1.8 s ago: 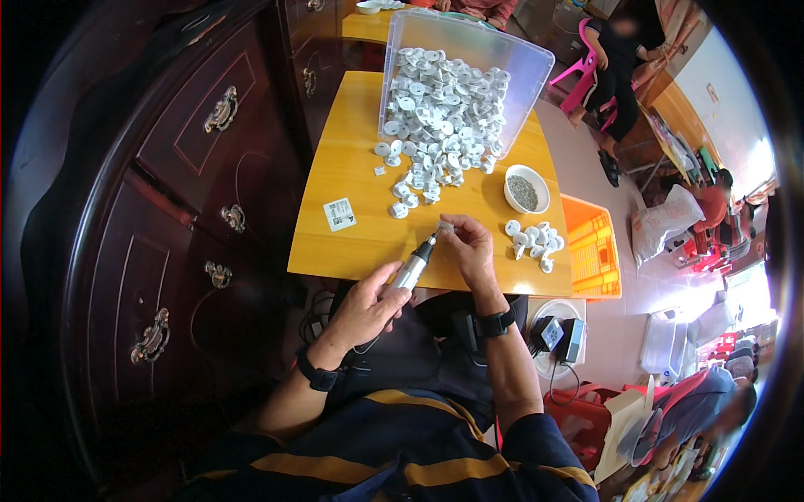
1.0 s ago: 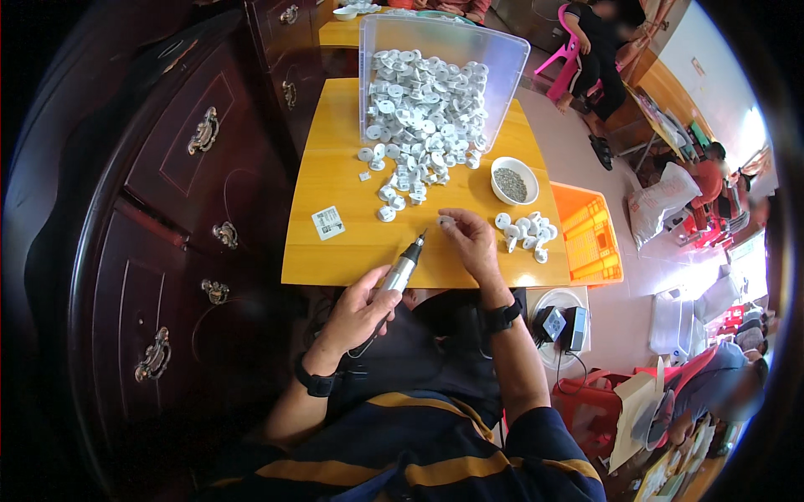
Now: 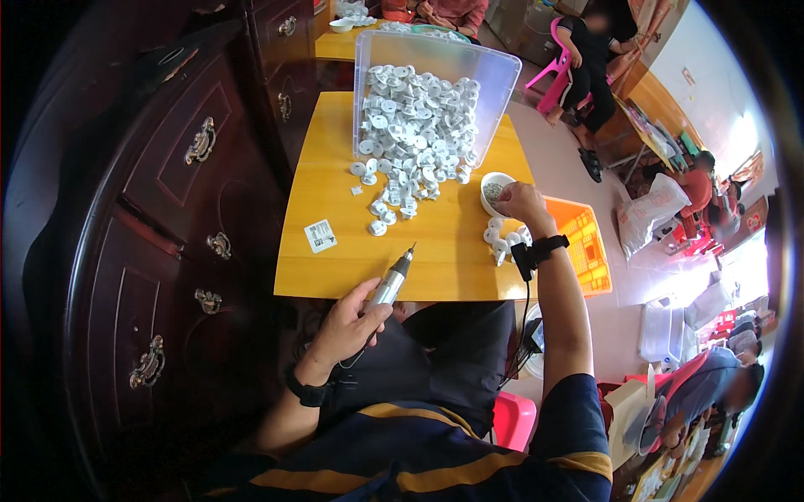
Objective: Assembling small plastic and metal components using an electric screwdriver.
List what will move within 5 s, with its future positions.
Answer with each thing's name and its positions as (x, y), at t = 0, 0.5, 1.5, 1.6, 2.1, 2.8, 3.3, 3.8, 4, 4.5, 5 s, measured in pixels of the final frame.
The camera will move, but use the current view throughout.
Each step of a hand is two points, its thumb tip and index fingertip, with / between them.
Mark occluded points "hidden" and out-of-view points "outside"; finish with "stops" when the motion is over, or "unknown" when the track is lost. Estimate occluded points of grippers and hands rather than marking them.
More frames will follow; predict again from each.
silver and black electric screwdriver: (387, 291) (391, 292) (391, 291) (390, 291) (390, 291) (380, 281) (376, 280) (379, 282) (379, 283) (385, 291) (387, 292)
round white plastic part: hidden hidden hidden hidden hidden (413, 211) (415, 211) (424, 222) (433, 226) (429, 238) (423, 240)
left hand: (389, 310)/(387, 284) (394, 308)/(388, 284) (396, 305)/(389, 280) (396, 307)/(390, 280) (397, 308)/(387, 277) (386, 297)/(382, 271) (383, 294)/(377, 269) (386, 296)/(380, 273) (387, 297)/(382, 274) (392, 306)/(385, 281) (394, 308)/(386, 282)
right hand: (503, 202)/(503, 198) (504, 196)/(508, 194) (428, 228)/(426, 223) (429, 228)/(427, 223) (429, 229)/(428, 225) (425, 217)/(423, 208) (413, 222)/(419, 209) (421, 225)/(416, 210) (425, 228)/(424, 217) (420, 241)/(417, 230) (416, 243)/(413, 233)

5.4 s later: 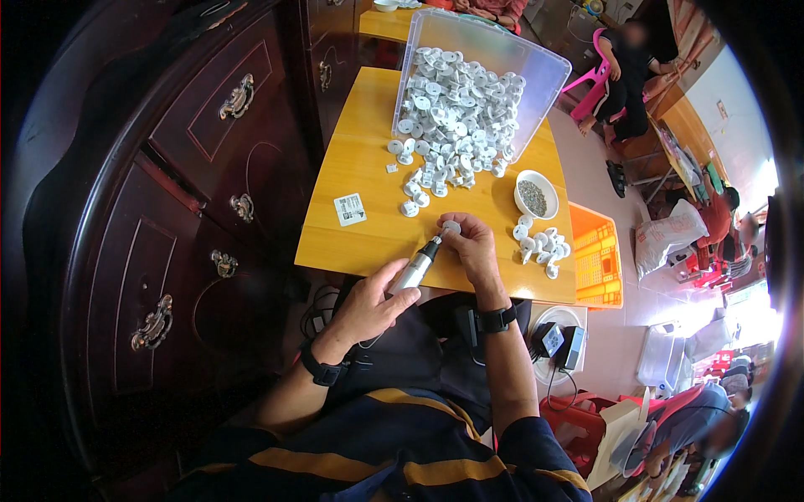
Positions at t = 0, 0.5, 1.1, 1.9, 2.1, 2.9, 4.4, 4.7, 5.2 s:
silver and black electric screwdriver: (411, 276) (410, 277) (414, 276) (386, 249) (382, 246) (416, 264) (427, 294) (434, 294) (437, 304)
left hand: (417, 291)/(411, 265) (413, 291)/(411, 267) (414, 286)/(418, 271) (394, 263)/(392, 242) (387, 258)/(383, 238) (419, 285)/(409, 256) (438, 317)/(430, 281) (442, 321)/(433, 285) (443, 326)/(437, 294)
right hand: (444, 230)/(442, 220) (442, 232)/(440, 223) (444, 231)/(442, 224) (421, 210)/(430, 180) (399, 200)/(403, 175) (509, 183)/(508, 172) (487, 220)/(485, 216) (480, 235)/(479, 231) (487, 245)/(487, 240)

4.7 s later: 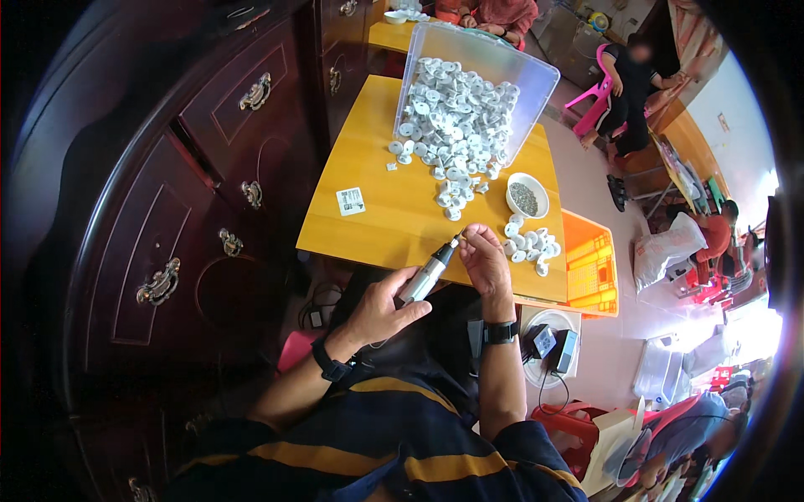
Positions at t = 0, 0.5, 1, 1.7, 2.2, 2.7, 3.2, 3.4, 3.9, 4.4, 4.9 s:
silver and black electric screwdriver: (423, 281) (438, 299) (441, 258) (489, 263) (469, 242) (467, 240) (433, 250) (428, 251) (422, 244) (405, 225) (429, 212)
round white plastic part: hidden hidden (456, 214) (456, 214) (456, 208) (457, 202) (474, 222) stops
left hand: (430, 307)/(424, 274) (431, 311)/(427, 283) (430, 289)/(429, 253) (421, 268)/(418, 248) (399, 244)/(398, 230) (408, 252)/(405, 237) (426, 274)/(423, 254) (428, 277)/(422, 257) (425, 271)/(418, 253) (402, 245)/(385, 215) (415, 224)/(399, 205)
right hand: (471, 231)/(470, 227) (477, 241)/(478, 235) (483, 228)/(484, 224) (466, 208)/(462, 200) (432, 208)/(435, 201) (449, 213)/(450, 202) (471, 224)/(471, 212) stops

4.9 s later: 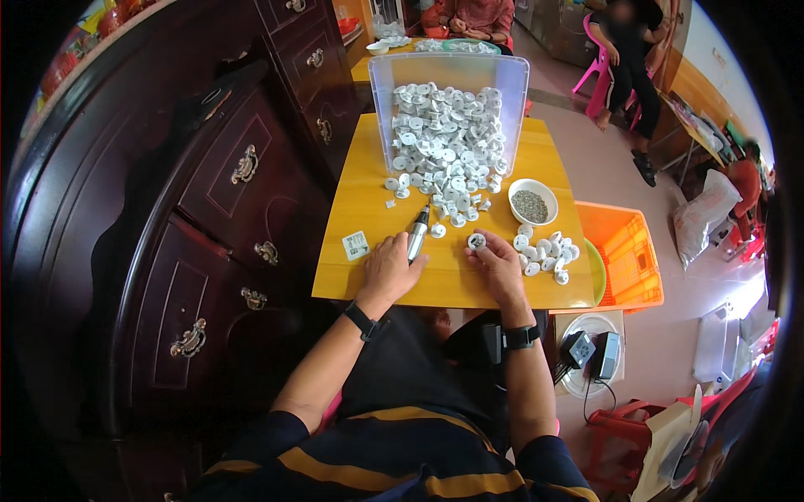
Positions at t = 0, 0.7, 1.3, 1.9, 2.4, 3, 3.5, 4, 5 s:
silver and black electric screwdriver: (412, 248) (427, 237) stops
small square white plastic cover: (391, 203) (390, 205) (422, 217) (459, 232) (472, 240) stops
left hand: (423, 256)/(406, 240) (392, 210)/(387, 198) (386, 206)/(383, 204) (456, 228)/(453, 231) (469, 248)/(467, 238) (463, 234)/(465, 229) (466, 236)/(468, 230) stops

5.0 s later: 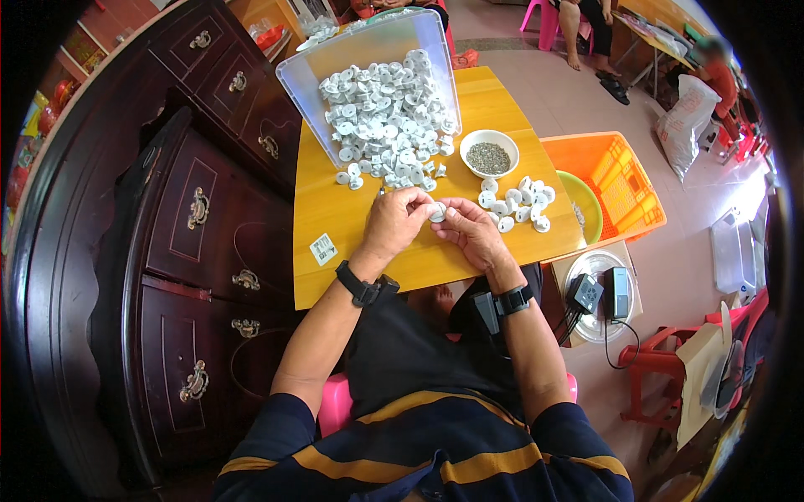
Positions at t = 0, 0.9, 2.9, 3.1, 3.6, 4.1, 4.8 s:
silver and black electric screwdriver: (366, 225) (366, 225) (380, 278) stops
left hand: (433, 207)/(431, 205) (427, 219)/(424, 211) (406, 286)/(410, 268) stops
right hand: (449, 210)/(439, 203) (437, 224)/(431, 217) (432, 214)/(428, 206) stops

